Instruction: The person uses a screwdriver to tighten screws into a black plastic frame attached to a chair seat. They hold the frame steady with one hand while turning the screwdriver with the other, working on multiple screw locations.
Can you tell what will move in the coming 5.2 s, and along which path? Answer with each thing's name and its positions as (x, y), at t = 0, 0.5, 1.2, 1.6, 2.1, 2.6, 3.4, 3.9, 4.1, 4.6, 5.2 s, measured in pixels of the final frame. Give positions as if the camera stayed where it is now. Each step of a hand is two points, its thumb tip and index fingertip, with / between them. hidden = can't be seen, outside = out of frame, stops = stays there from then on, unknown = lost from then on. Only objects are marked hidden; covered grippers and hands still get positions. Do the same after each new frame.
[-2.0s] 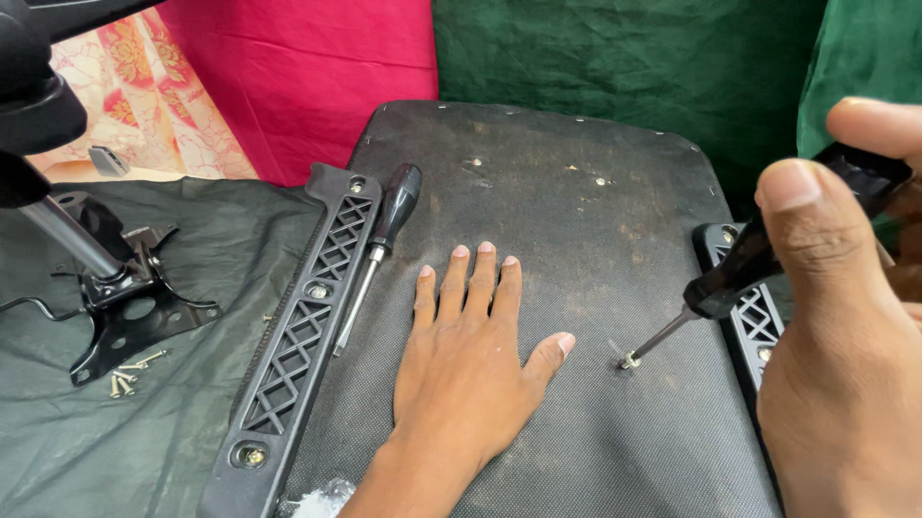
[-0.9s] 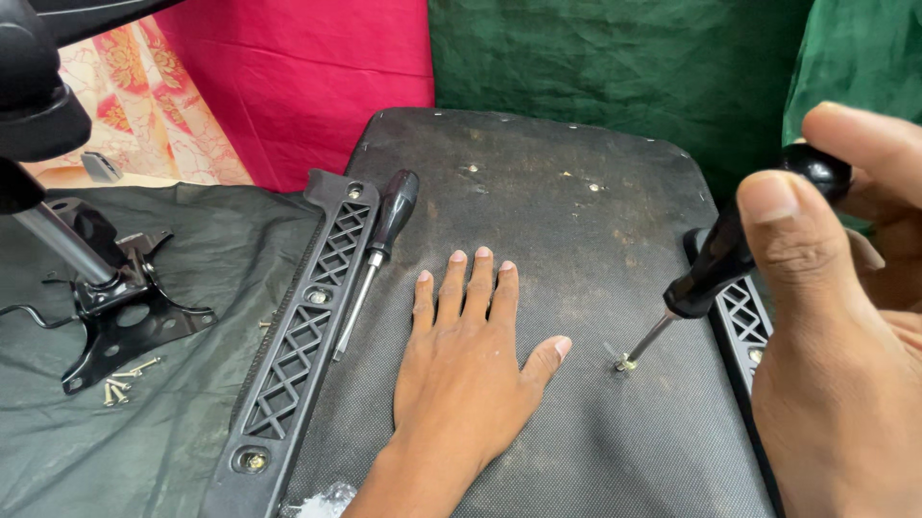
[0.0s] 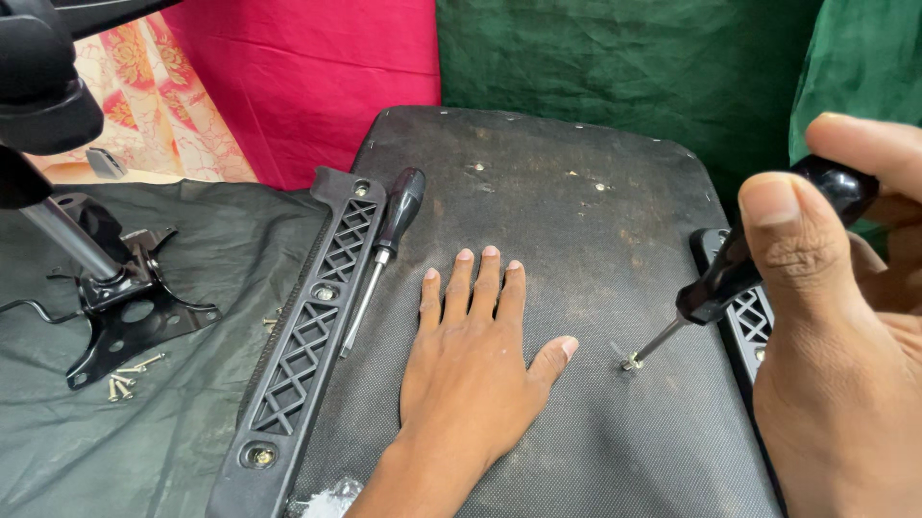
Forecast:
black-handled screwdriver: (735, 266) (752, 271) (754, 271) (742, 273) (736, 285) (766, 294) (771, 292) (749, 285) (739, 290) (732, 291) (753, 291)
right hand: (776, 202)/(827, 167) (791, 203)/(858, 167) (829, 200)/(864, 151) (787, 216)/(847, 176) (773, 223)/(839, 174) (818, 239)/(893, 204) (878, 229)/(904, 177) (854, 220)/(877, 161) (783, 231)/(851, 180) (767, 224)/(822, 191) (830, 217)/(884, 180)

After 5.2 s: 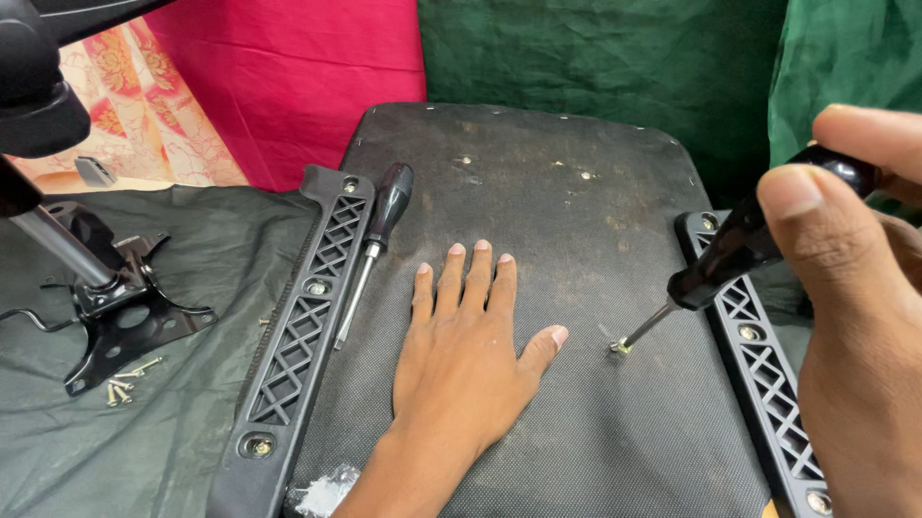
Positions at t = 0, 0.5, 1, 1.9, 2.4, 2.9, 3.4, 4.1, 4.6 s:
black-handled screwdriver: (728, 258) (735, 255) (733, 252) (728, 246) (726, 240) (736, 240) (739, 249) (743, 264) (733, 255)
right hand: (793, 180)/(844, 145) (824, 180)/(851, 144) (820, 170)/(851, 140) (790, 184)/(830, 155) (771, 174)/(837, 140) (819, 156)/(845, 129) (842, 168)/(852, 123) (810, 206)/(870, 184) (791, 191)/(842, 168)

